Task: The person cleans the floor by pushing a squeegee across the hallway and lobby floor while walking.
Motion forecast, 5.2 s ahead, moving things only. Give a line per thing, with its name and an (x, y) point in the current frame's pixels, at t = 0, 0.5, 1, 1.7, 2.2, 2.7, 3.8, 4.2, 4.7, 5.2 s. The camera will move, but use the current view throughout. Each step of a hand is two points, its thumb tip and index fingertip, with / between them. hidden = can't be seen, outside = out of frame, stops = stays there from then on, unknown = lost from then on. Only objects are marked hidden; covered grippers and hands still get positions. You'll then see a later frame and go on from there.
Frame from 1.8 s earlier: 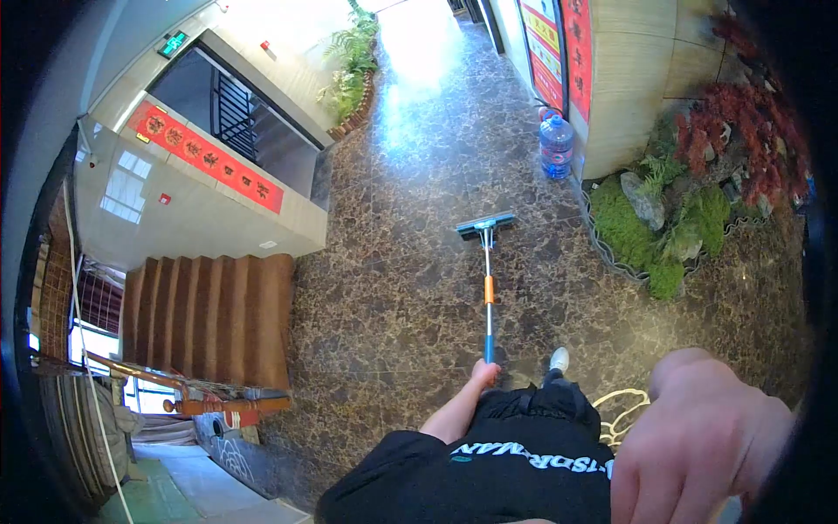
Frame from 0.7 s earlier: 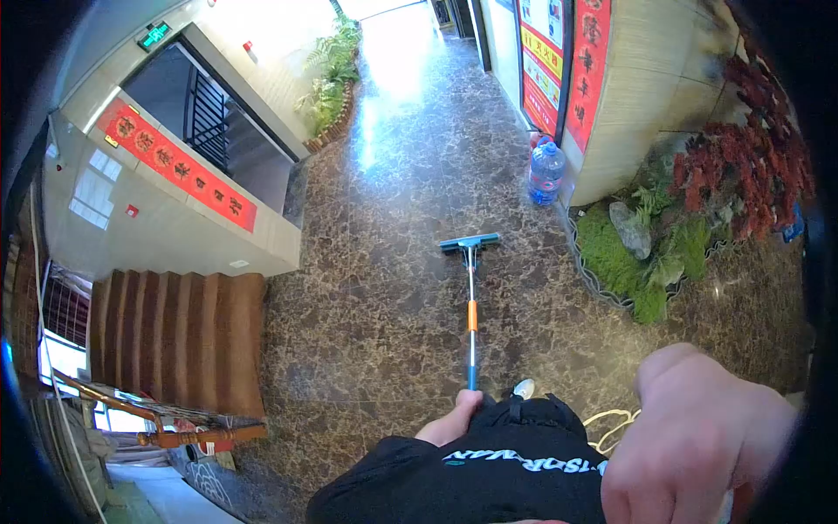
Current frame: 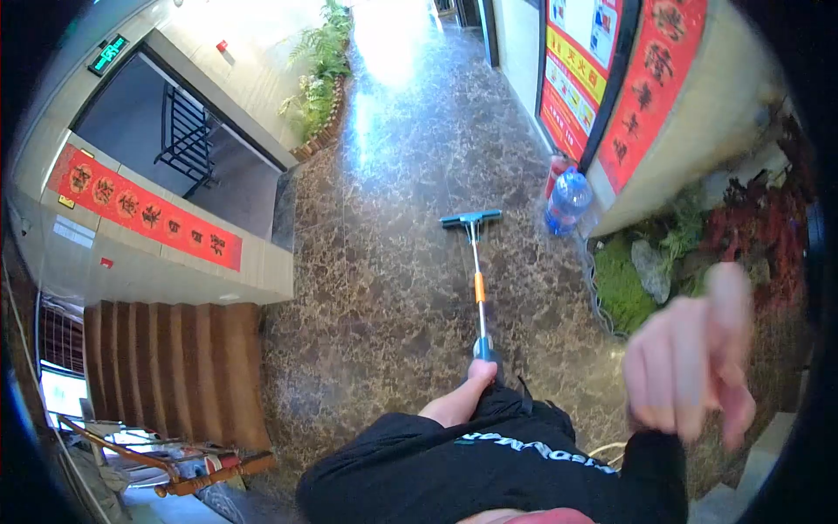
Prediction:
blue squeegee mop with orange grip: (479, 287) (461, 247) (478, 225) (466, 170) (444, 127) (440, 113) (426, 53) (416, 47) (416, 46) (424, 32)
left hand: (491, 368)/(490, 375) (478, 326)/(476, 332) (505, 300)/(503, 306) (493, 225)/(491, 232) (462, 170)/(462, 177) (456, 150)/(457, 155) (440, 68)/(439, 73) (425, 59)/(425, 64) (427, 56)/(428, 59) (436, 41)/(437, 43)
right hand: (723, 413)/(711, 379) (585, 379)/(582, 381) (611, 280)/(607, 281) (553, 178)/(558, 181) (523, 135)/(524, 139) (533, 130)/(533, 134) (484, 51)/(485, 55) (452, 26)/(454, 25) (459, 27)/(460, 29) (475, 18)/(476, 18)

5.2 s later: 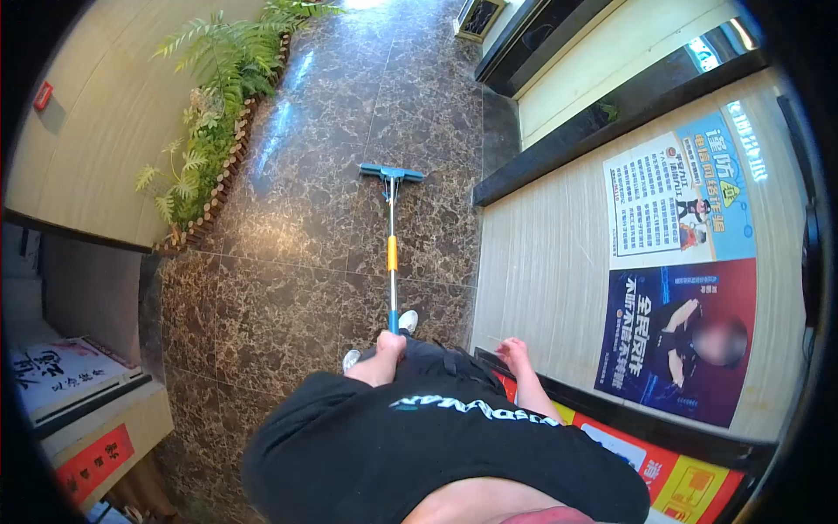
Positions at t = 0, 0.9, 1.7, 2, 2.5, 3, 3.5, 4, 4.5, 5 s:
blue squeegee mop with orange grip: (392, 253) (394, 143) (400, 145) (414, 177) (399, 286) (397, 381) (345, 385) (269, 339) (217, 335) (260, 351)
left hand: (399, 340)/(398, 345) (408, 210)/(403, 214) (403, 216)/(399, 220) (427, 258)/(418, 260) (412, 378)/(402, 374) (449, 466)/(441, 462) (449, 425)/(442, 423) (383, 392)/(383, 391) (283, 357)/(284, 360) (338, 361)/(340, 366)
right hand: (503, 341)/(504, 344) (470, 166)/(472, 174) (507, 198)/(511, 207) (487, 173)/(491, 179) (495, 287)/(500, 293) (417, 306)/(425, 308) (338, 301)/(349, 307) (292, 206)/(299, 214) (376, 235)/(384, 238) (302, 229)/(310, 232)

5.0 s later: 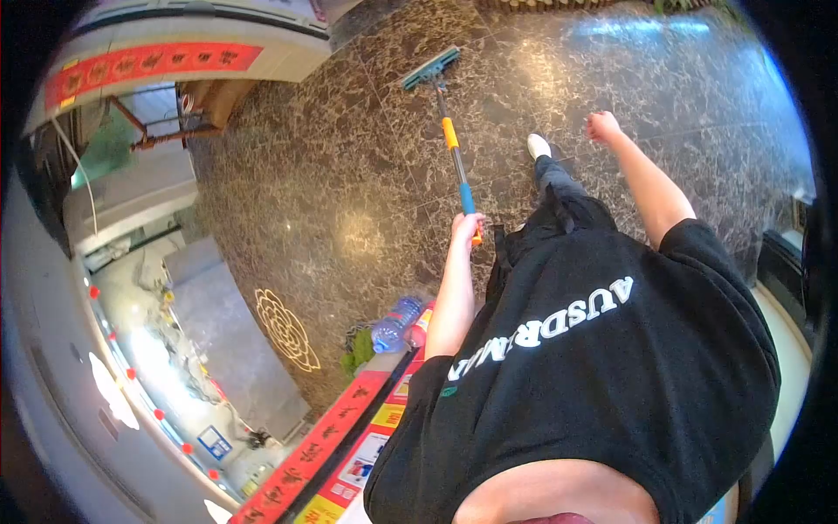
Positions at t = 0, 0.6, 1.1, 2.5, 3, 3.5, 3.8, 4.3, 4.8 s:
blue squeegee mop with orange grip: (449, 134) (463, 220) (463, 209) (388, 222) (367, 228) (365, 211) (375, 199) (333, 170) (283, 169)
left hand: (483, 215)/(479, 219) (499, 308)/(495, 304) (487, 300)/(486, 301) (391, 288)/(393, 294) (368, 287)/(370, 289) (357, 276)/(355, 283) (353, 266)/(353, 271) (302, 233)/(298, 237) (256, 224)/(257, 224)
right hand: (587, 120)/(588, 129) (537, 206)/(543, 210) (530, 169)/(534, 173) (357, 173)/(370, 167) (355, 174)/(364, 171) (392, 150)/(396, 156) (386, 126)/(388, 131) (400, 84)/(400, 89) (317, 113)/(324, 115)

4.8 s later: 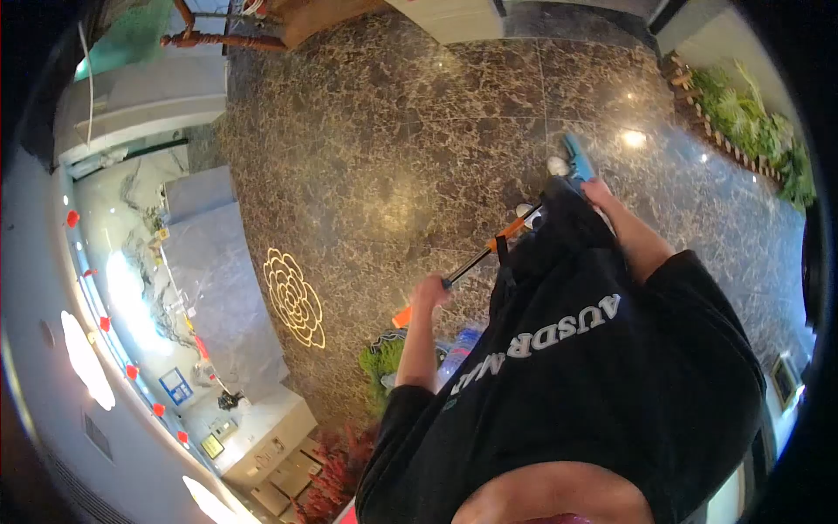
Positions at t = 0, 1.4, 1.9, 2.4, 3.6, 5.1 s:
blue squeegee mop with orange grip: (508, 232) (405, 155) (371, 152) (313, 154) (258, 136) (228, 118)
left hand: (441, 291)/(436, 288) (480, 165)/(480, 168) (443, 147)/(446, 151) (360, 136)/(360, 139) (279, 104)/(282, 103) (232, 132)/(234, 129)
right hand: (583, 186)/(586, 192) (586, 124)/(589, 126) (464, 79)/(470, 83) (381, 80)/(382, 82) (321, 76)/(326, 74) (219, 74)/(221, 70)

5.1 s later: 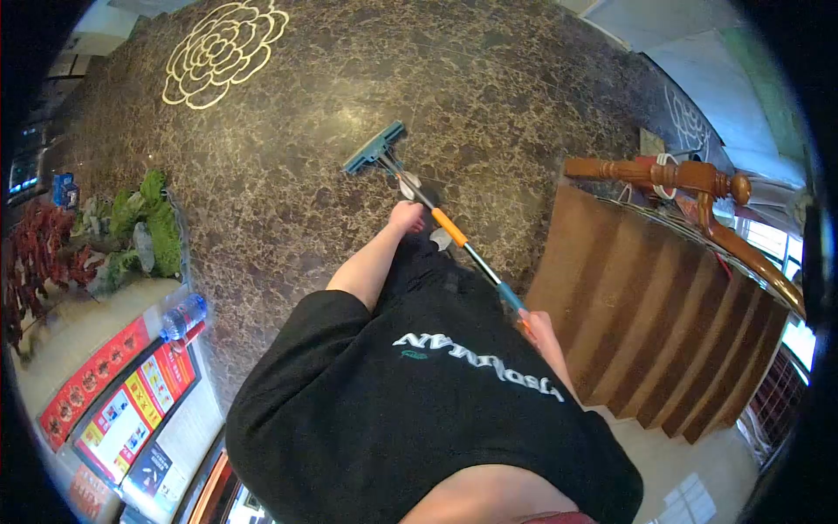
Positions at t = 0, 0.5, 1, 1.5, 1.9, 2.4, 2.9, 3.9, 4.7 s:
blue squeegee mop with orange grip: (449, 227) (433, 134) (359, 68) (364, 84) (389, 82) (425, 75) (435, 84) (392, 23) (377, 42)
left hand: (420, 209)/(422, 218) (351, 174)/(355, 180) (368, 186)/(377, 189) (448, 91)/(451, 96) (491, 133)/(497, 139) (586, 135)/(586, 134) (604, 127)/(604, 127) (485, 8)/(489, 12) (468, 59)/(477, 59)
right hand: (522, 311)/(523, 323) (539, 180)/(551, 193) (453, 79)/(471, 87) (453, 127)/(464, 128) (479, 112)/(483, 111) (494, 77)/(497, 75) (503, 100)/(509, 96) (486, 28)/(485, 31) (461, 38)/(461, 35)

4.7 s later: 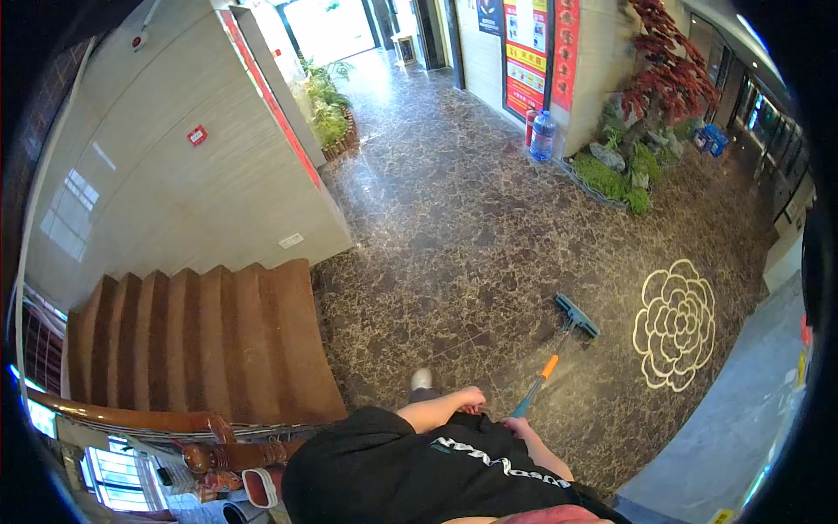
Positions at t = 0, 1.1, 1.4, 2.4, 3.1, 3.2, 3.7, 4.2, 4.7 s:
blue squeegee mop with orange grip: (550, 367) (492, 316) (458, 268) (376, 228) (404, 252) (403, 246) (431, 235) (480, 224) (543, 197)
left hand: (484, 400)/(479, 407) (350, 358)/(350, 362) (337, 299)/(336, 302) (304, 204)/(305, 209) (307, 224)/(311, 221) (311, 227)/(314, 224) (362, 244)/(368, 242) (430, 209)/(450, 197) (522, 210)/(521, 202)
right hand: (502, 421)/(504, 423) (448, 342)/(447, 345) (420, 282)/(420, 287) (352, 233)/(350, 235) (365, 256)/(365, 258) (364, 247)/(364, 250) (378, 210)/(375, 213) (448, 206)/(437, 210) (508, 295)/(504, 298)

